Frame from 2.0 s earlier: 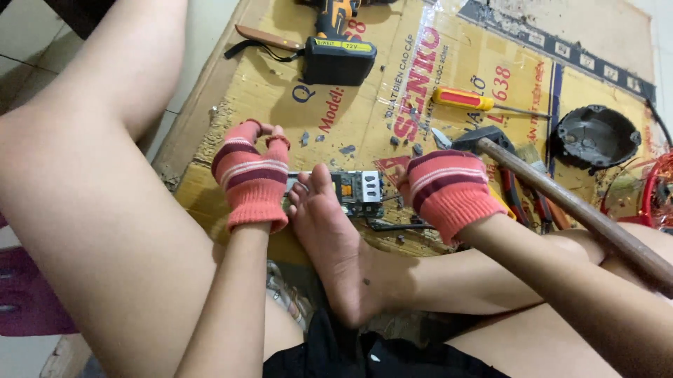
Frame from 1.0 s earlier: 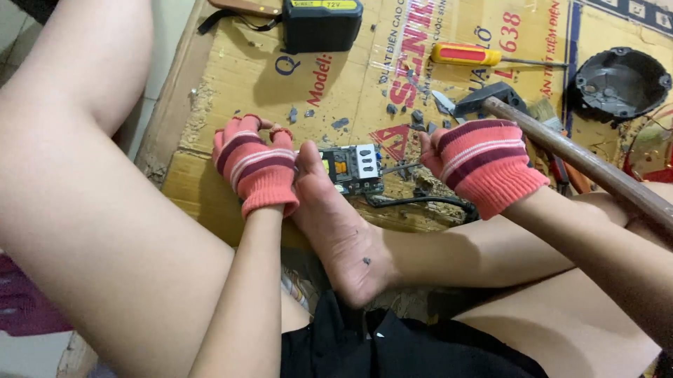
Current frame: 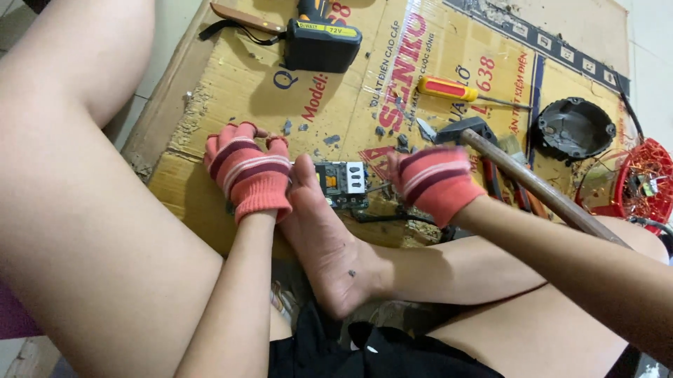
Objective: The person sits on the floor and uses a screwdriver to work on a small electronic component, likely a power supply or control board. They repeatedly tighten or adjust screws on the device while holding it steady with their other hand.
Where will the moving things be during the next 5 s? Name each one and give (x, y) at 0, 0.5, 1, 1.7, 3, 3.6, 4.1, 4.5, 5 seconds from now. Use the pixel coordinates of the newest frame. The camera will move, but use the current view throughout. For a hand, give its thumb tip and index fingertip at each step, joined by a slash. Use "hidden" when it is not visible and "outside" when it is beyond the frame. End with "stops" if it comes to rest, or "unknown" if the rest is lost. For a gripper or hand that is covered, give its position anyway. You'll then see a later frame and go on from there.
screwdriver with wrapped beige handle: (387, 186) (386, 189) (388, 194) (380, 225) (396, 192) (390, 209) (386, 203) (364, 211) (360, 213)
power supply circuit board with metal heat sinks: (332, 183) (332, 183) (332, 182) (331, 182) (274, 181) (281, 193) (283, 197) (290, 190) (290, 195)
left hand: (275, 142)/(264, 140) (274, 144)/(264, 143) (276, 144)/(265, 144) (276, 146)/(266, 146) (345, 156)/(339, 137) (336, 188)/(331, 169) (340, 192)/(334, 172) (343, 187)/(336, 167) (341, 186)/(334, 167)
right hand: (409, 161)/(426, 159) (387, 168)/(399, 180) (390, 176)/(402, 192) (386, 220)/(388, 237) (390, 195)/(394, 197) (393, 207)/(408, 223) (385, 198)/(402, 208) (361, 218)/(360, 230) (340, 218)/(351, 224)

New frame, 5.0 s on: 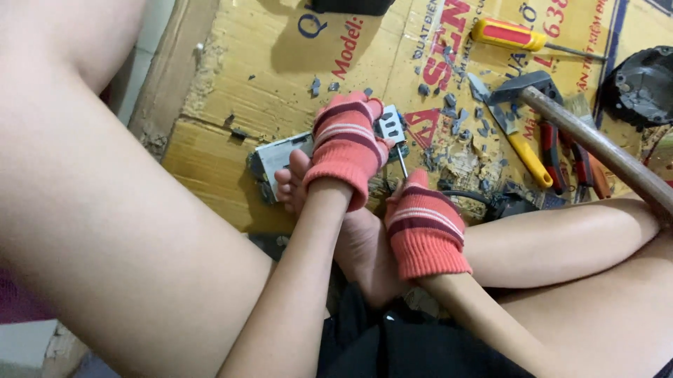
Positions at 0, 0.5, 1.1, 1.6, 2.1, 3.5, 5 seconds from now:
screwdriver with wrapped beige handle: (406, 177) (424, 170) (437, 150) (453, 144) (442, 152) (442, 140) (431, 139)
power supply circuit board with metal heat sinks: (326, 151) (325, 145) (318, 153) (321, 155) (320, 157) (323, 162) (317, 163)
left hand: (385, 145)/(377, 121) (387, 141)/(378, 117) (372, 149)/(368, 115) (372, 148)/(365, 112) (378, 149)/(366, 120) (377, 151)/(365, 125) (377, 152)/(369, 130)
right hand: (385, 183)/(392, 187) (421, 148)/(445, 177) (436, 141)/(442, 155) (455, 151)/(461, 168) (438, 150)/(427, 157) (450, 137)/(443, 148) (432, 138)/(420, 134)

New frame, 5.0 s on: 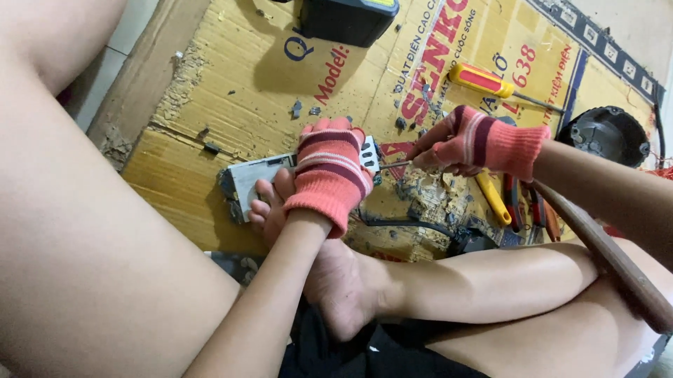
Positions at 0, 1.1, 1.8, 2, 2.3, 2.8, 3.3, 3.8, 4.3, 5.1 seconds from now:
screwdriver with wrapped beige handle: (416, 161) (429, 196) (408, 196) (397, 195) (390, 188) (401, 164) (424, 171) (416, 175) (420, 177) (412, 173)
power supply circuit board with metal heat sinks: (302, 175) (311, 171) (320, 172) (312, 173) (314, 169) (318, 166) (310, 167) (307, 165) stops
left hand: (363, 168)/(357, 145) (365, 169)/(359, 134) (364, 172)/(362, 137) (363, 172)/(353, 132) (363, 167)/(358, 132) (369, 161)/(363, 130) (360, 164)/(354, 130) stops
right hand: (419, 160)/(407, 154) (433, 202)/(428, 206) (410, 211)/(406, 211) (399, 210)/(400, 211) (390, 217)/(392, 214) (398, 187)/(400, 181) (425, 183)/(425, 166) (419, 188)/(421, 176) (421, 190)/(420, 173) (415, 191)/(416, 172)

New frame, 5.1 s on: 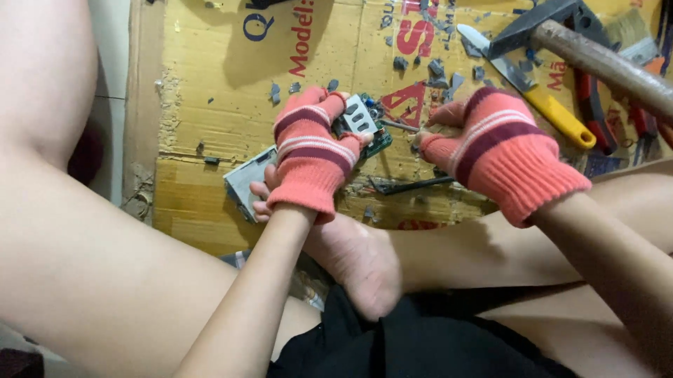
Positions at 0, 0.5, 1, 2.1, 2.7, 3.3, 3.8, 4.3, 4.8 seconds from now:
screwdriver with wrapped beige handle: (423, 130) (427, 105) (414, 87) (424, 69) (419, 72) (411, 92) (412, 124) (461, 111) (443, 130)
power supply circuit board with metal heat sinks: (308, 158) (305, 155) (312, 162) (306, 160) (308, 160) (301, 162) (303, 156) (314, 146) (319, 150)
left hand: (363, 138)/(345, 101) (356, 139)/(340, 103) (365, 145)/(349, 109) (359, 137)/(342, 105) (360, 138)/(342, 105) (354, 142)/(337, 113) (358, 131)/(348, 101) (372, 128)/(357, 91) (370, 136)/(359, 99)
right hand: (427, 150)/(433, 126) (445, 129)/(435, 106) (442, 100)/(420, 90) (447, 78)/(421, 73) (444, 78)/(415, 80) (428, 103)/(407, 96) (410, 142)/(405, 123) (461, 128)/(453, 111) (446, 140)/(447, 124)

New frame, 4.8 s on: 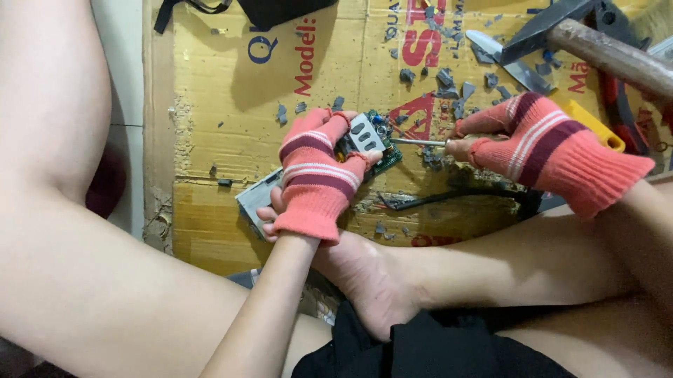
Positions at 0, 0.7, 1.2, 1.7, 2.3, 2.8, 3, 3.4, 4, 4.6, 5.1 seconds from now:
screwdriver with wrapped beige handle: (452, 145) (452, 126) (437, 117) (423, 135) (433, 156) (425, 140) (454, 123) (464, 104) (501, 126) (418, 138) (425, 141)
power supply circuit board with metal heat sinks: (319, 174) (315, 173) (310, 173) (317, 167) (330, 164) (325, 156) (329, 142) (329, 132) (328, 135) (325, 138) (329, 140)
left hand: (371, 157)/(357, 119) (371, 154)/(354, 115) (364, 152)/(348, 114) (374, 133)/(354, 100) (385, 135)/(366, 98) (381, 126)/(368, 93) (385, 116)/(371, 82) (392, 108)/(371, 73) (392, 110)/(373, 81) (388, 115)/(368, 88) (393, 115)/(374, 90)
right hand: (455, 157)/(457, 137) (461, 140)/(447, 122) (445, 125)/(436, 114) (426, 155)/(438, 151) (424, 172)/(435, 155) (423, 155)/(430, 130) (447, 135)/(459, 121) (443, 128)/(456, 93) (473, 143)/(490, 102) (410, 162)/(421, 122) (416, 162)/(425, 124)

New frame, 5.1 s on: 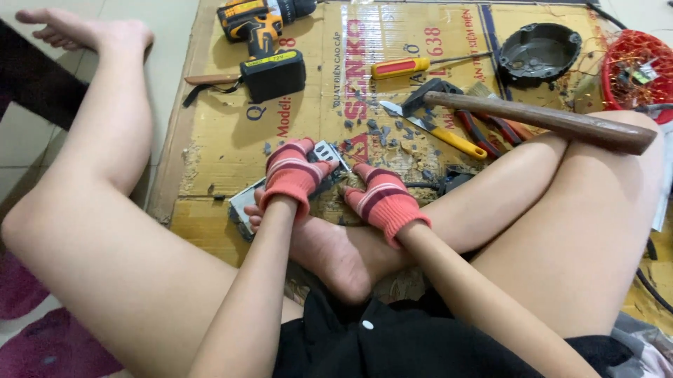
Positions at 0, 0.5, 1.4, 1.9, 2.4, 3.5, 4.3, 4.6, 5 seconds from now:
screwdriver with wrapped beige handle: (352, 177) (362, 173) (373, 183) (365, 194) (366, 198) (340, 162) (348, 192) (360, 184) (361, 207)
power supply circuit board with metal heat sinks: (290, 188) (292, 183) (291, 197) (291, 205) (292, 207) (281, 205) (294, 203) (299, 192) (290, 193)
left hand: (331, 165)/(318, 156) (333, 163)/(320, 149) (330, 178)/(318, 160) (329, 185)/(318, 165) (330, 187)/(321, 168) (320, 180)/(316, 164) (320, 170)/(321, 161) (303, 162)/(304, 149) (301, 211)/(283, 181)
right hand: (347, 187)/(352, 170) (355, 183)/(360, 169) (374, 193)/(370, 177) (362, 204)/(367, 194) (365, 204)/(367, 194) (338, 164)/(345, 151) (355, 194)/(347, 186) (367, 175)/(365, 190) (370, 215)/(360, 202)

